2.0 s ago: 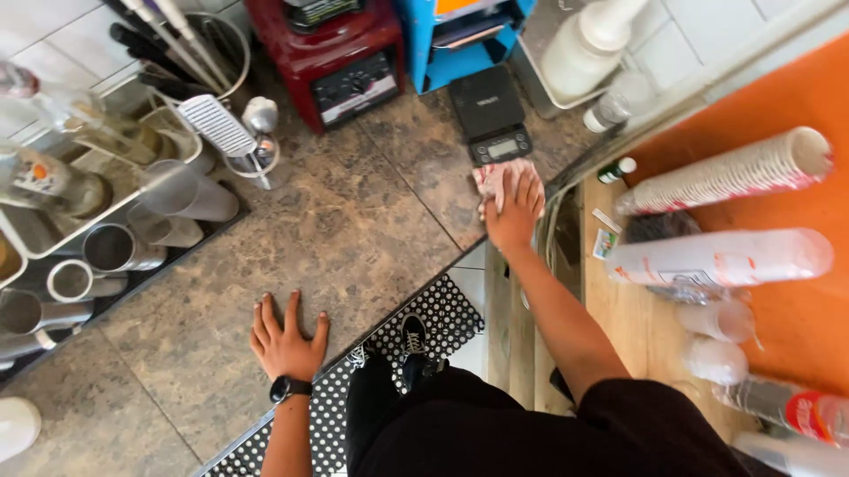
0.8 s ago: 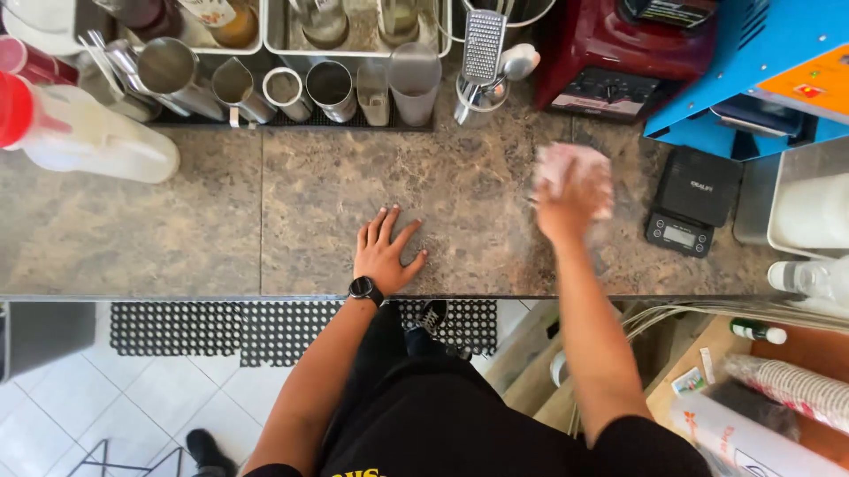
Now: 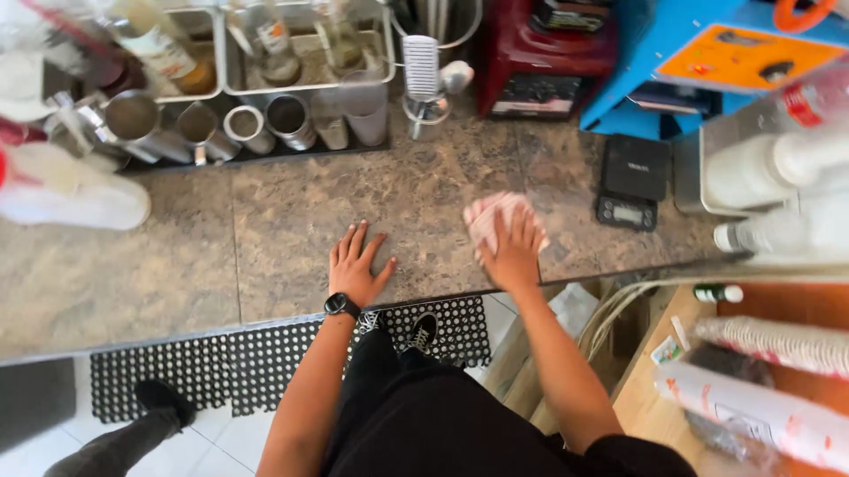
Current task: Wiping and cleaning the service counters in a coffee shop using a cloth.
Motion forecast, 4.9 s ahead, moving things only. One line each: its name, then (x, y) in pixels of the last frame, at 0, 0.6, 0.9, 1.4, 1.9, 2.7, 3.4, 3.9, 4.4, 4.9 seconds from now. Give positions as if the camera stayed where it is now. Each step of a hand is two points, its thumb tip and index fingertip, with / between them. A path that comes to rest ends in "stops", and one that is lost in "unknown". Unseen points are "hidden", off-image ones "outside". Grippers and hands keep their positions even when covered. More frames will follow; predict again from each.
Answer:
red and white checked cloth: (503, 223) (528, 225) (602, 215) (616, 221) (594, 222) (518, 220) (490, 205) (379, 228) (476, 230) (472, 263)
left hand: (394, 260)/(383, 235) (393, 243)/(384, 218) (393, 239)/(384, 215) (395, 235)/(383, 210) (428, 234)/(414, 196) (431, 227)/(420, 190) (474, 245)/(483, 209) (387, 260)/(384, 232) (464, 253)/(468, 230) (409, 251)/(415, 216)
right hand: (484, 240)/(501, 209) (506, 243)/(526, 210) (575, 220)/(604, 204) (591, 241)/(617, 206) (563, 226)/(591, 206) (494, 235)/(510, 200) (516, 215)/(541, 192) (499, 278)/(516, 256) (449, 271)/(477, 250) (439, 272)/(458, 252)

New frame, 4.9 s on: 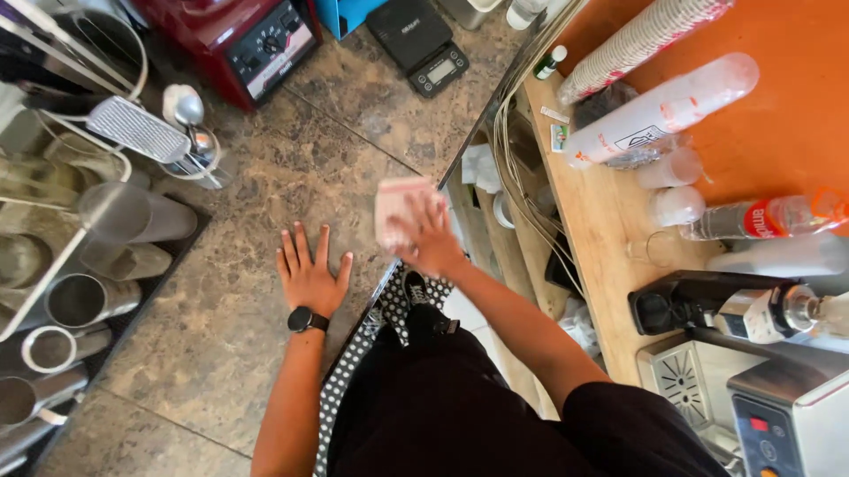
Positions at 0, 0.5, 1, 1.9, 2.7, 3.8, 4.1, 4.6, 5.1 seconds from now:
red and white checked cloth: (409, 212) (404, 179) (405, 154) (465, 169) (493, 86) outside (431, 17) (435, 28) (454, 46)
black digital scale: (418, 42) (418, 42) (418, 42) (418, 42) (428, 24) (366, 97) (362, 109) stops
left hand: (352, 256)/(327, 226) (350, 256)/(325, 228) (357, 255)/(335, 224) (396, 185)/(370, 166) (434, 48)/outside (383, 120)/(333, 73) (368, 117)/(322, 88) (351, 143)/(303, 118) (346, 144)/(288, 120)
right hand: (393, 245)/(391, 214) (385, 204)/(386, 170) (379, 189)/(382, 147) (456, 174)/(476, 159) (468, 118)/(469, 83) (421, 14)/outside (420, 55)/(402, 21) (420, 69)/(410, 28) (439, 87)/(429, 47)

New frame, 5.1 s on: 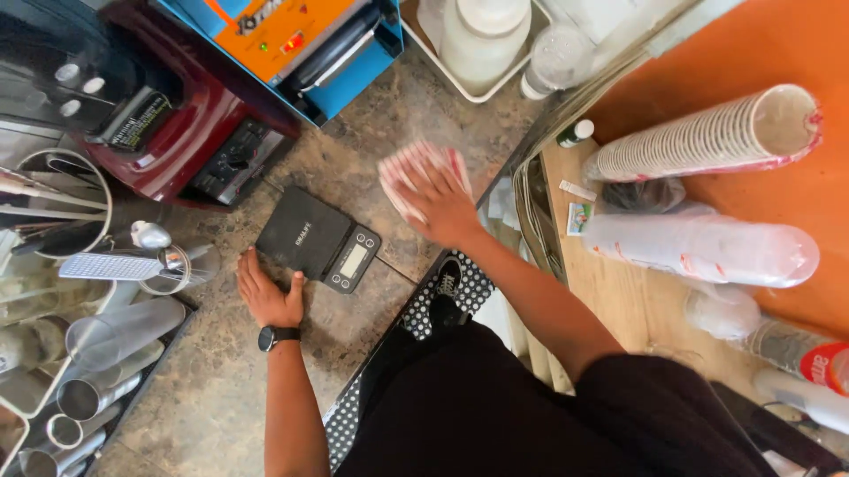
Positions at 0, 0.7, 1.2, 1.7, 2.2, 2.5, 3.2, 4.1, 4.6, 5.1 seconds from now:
red and white checked cloth: (423, 178) (469, 194) (445, 269) (436, 252) (439, 244) (405, 265) (363, 287) (411, 265) (444, 221) (440, 240)
left hand: (308, 273)/(255, 250) (313, 264)/(260, 240) (328, 269)/(280, 246) (329, 273)/(282, 251) (334, 271)/(280, 247) (335, 275)/(291, 247) (328, 279)/(286, 252) (327, 282)/(278, 252) (390, 445)/(383, 446) (329, 274)/(326, 274)
right hand: (407, 215)/(395, 181) (446, 220)/(450, 189) (433, 270)/(457, 254) (413, 282)/(414, 253) (417, 273)/(414, 245) (418, 285)/(404, 266) (368, 313)/(348, 293) (406, 293)/(387, 269) (425, 254)/(421, 222) (421, 274)/(419, 240)

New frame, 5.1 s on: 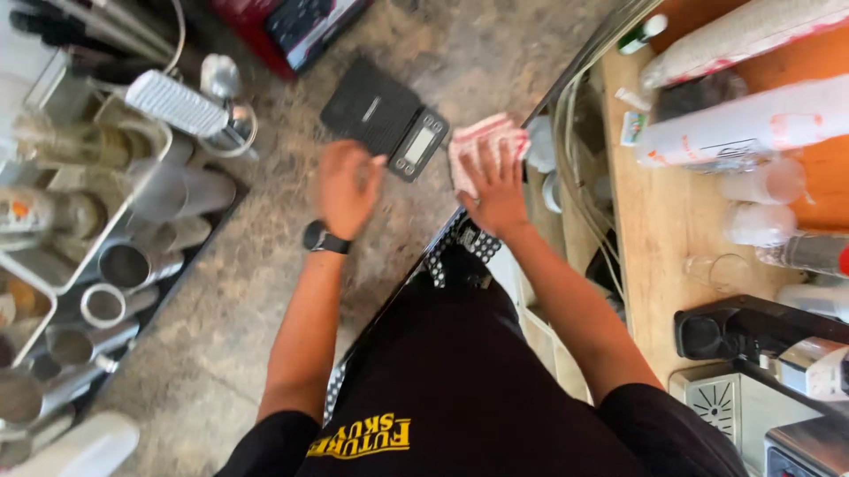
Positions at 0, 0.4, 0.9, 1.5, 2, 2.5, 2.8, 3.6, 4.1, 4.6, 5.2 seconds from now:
red and white checked cloth: (487, 151) (501, 98) (508, 64) (457, 67) (501, 100) (513, 106) (470, 154) (509, 57) (512, 10) (529, 47) (531, 49)
left hand: (383, 163)/(380, 161) (376, 163)/(332, 118) (377, 170)/(337, 124) (373, 174)/(332, 129) (372, 182)/(333, 133) (373, 176)/(331, 123) (361, 179)/(322, 127) (531, 110)/(527, 60) (540, 59)/(532, 14) (549, 90)/(548, 48) (563, 86)/(553, 37)
right hand: (461, 189)/(464, 149) (457, 136)/(476, 92) (467, 93)/(480, 53) (426, 92)/(439, 53) (470, 125)/(479, 88) (472, 133)/(490, 99) (441, 183)/(445, 149) (592, 179)/(605, 155) (602, 172)/(614, 157) (610, 166)/(618, 143) (604, 163)/(613, 148)

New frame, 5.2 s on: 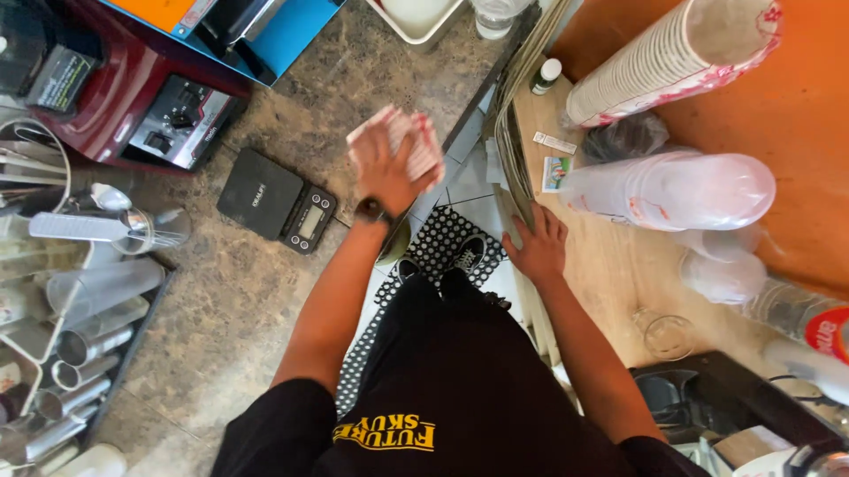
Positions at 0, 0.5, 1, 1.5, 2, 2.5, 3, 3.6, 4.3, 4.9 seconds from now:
red and white checked cloth: (395, 146) (430, 118) (423, 129) (424, 100) (379, 94) (422, 113) (442, 118) (435, 153) (431, 146) (425, 137)
left hand: (439, 171)/(414, 131) (457, 152)/(446, 105) (448, 152)/(434, 111) (455, 125)/(428, 80) (413, 110)/(377, 73) (433, 148)/(440, 107) (451, 143)/(462, 131) (442, 176)/(450, 162) (464, 176)/(453, 130) (465, 157)/(438, 114)
right hand: (505, 233)/(511, 217) (505, 231)/(518, 216) (504, 227)/(518, 217) (504, 223)/(519, 213) (507, 225)/(522, 216) (506, 226)/(521, 215) (504, 229)/(523, 214) (504, 231)/(524, 217) (518, 235)/(535, 223) (526, 233)/(540, 222)

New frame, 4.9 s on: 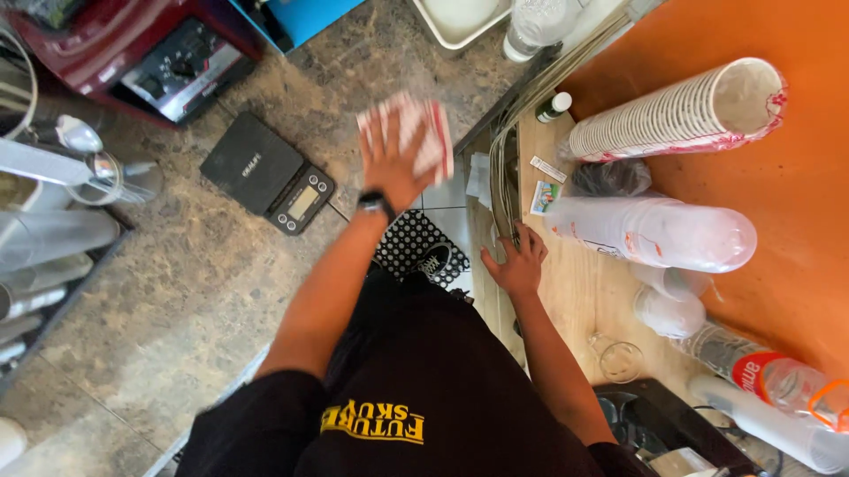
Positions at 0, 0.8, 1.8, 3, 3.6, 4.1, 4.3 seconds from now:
red and white checked cloth: (405, 136) (393, 147) (381, 153) (331, 161) (342, 159) (319, 182) (346, 150)
left hand: (441, 164)/(421, 117) (426, 179)/(409, 131) (287, 223)/(258, 193) (194, 248)/(122, 210) stops
right hand: (484, 248)/(498, 240) (475, 249)/(493, 240) (366, 190)/(377, 149) (304, 177)/(311, 141) (313, 176)/(326, 142) (293, 200)/(296, 165) (311, 159)/(333, 127)

